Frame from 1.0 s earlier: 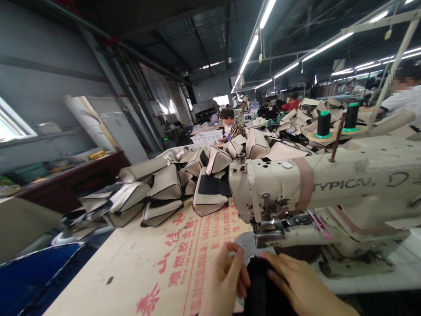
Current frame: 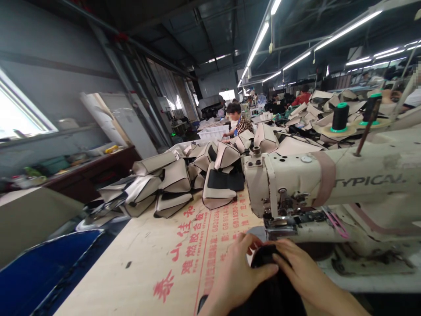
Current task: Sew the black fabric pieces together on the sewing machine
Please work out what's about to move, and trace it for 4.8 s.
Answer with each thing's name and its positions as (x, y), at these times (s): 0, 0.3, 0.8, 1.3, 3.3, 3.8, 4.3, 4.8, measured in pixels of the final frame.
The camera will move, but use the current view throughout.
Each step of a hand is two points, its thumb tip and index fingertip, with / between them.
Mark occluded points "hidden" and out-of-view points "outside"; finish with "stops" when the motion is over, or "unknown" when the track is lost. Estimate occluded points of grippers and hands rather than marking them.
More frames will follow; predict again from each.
black and beige fabric bag: (268, 288) (270, 286) (266, 280) (270, 278) (258, 281) (262, 290) (272, 280) (282, 282)
left hand: (272, 269)/(265, 251) (264, 265)/(270, 253) (256, 263)/(269, 257) (270, 256)/(264, 273) unknown
right hand: (273, 258)/(264, 250) (274, 259)/(264, 247) (270, 270)/(268, 267) (275, 276)/(282, 287) (270, 256)/(269, 258) (279, 272)/(273, 272) (286, 259)/(280, 256) (285, 252)/(280, 253)

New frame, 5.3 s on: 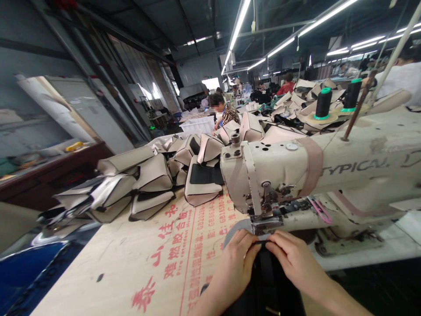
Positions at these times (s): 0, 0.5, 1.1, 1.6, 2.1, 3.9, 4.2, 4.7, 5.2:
black and beige fabric bag: (266, 285) (243, 300) (250, 291) (255, 287) (255, 287) (232, 250) (203, 258) stops
left hand: (256, 247)/(263, 248) (244, 271)/(249, 274) (252, 254)/(259, 245) (251, 246)/(258, 251) (247, 262)/(254, 248) (234, 227)/(235, 233) (251, 228)/(241, 233) (244, 230)/(243, 224) (242, 225)/(245, 235)
right hand: (269, 245)/(265, 249) (262, 243)/(264, 254) (261, 244)/(263, 256) (267, 253)/(256, 240) (264, 246)/(263, 254) (253, 228)/(246, 230) (253, 230)/(246, 232) (253, 229)/(246, 232) (253, 228)/(250, 242)

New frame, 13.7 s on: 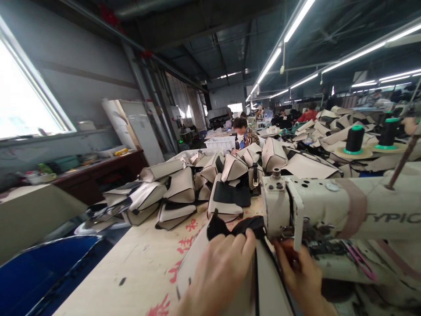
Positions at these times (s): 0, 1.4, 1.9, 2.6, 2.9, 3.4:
black and beige fabric bag: (247, 274) outside outside outside outside outside
left hand: (241, 245)/(252, 233) outside/(290, 313) (261, 245)/(263, 248) outside/(290, 301) (274, 306)/(283, 302) (276, 292)/(287, 279)
right hand: (278, 251)/(281, 246) outside/(286, 298) unknown

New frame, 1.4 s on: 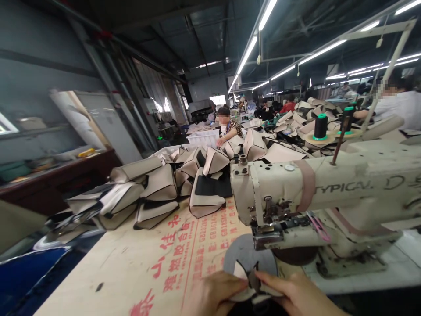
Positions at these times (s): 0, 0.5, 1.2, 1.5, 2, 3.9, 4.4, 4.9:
black and beige fabric bag: (250, 297) (252, 303) (254, 313) (251, 309) (259, 300) (236, 272) (202, 274) (211, 281)
left hand: (242, 297)/(255, 286) (239, 233)/(241, 236) (248, 294)/(256, 276) (242, 283)/(250, 278) (245, 271)/(256, 258) unknown

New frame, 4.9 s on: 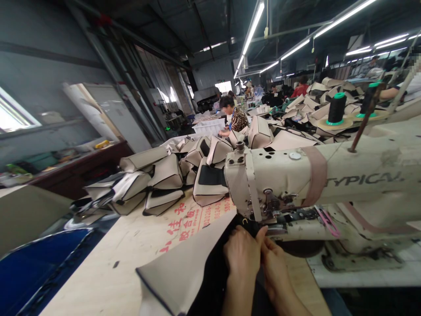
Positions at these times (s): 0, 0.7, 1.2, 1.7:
left hand: (261, 226)/(244, 236) (252, 224)/(249, 237) stops

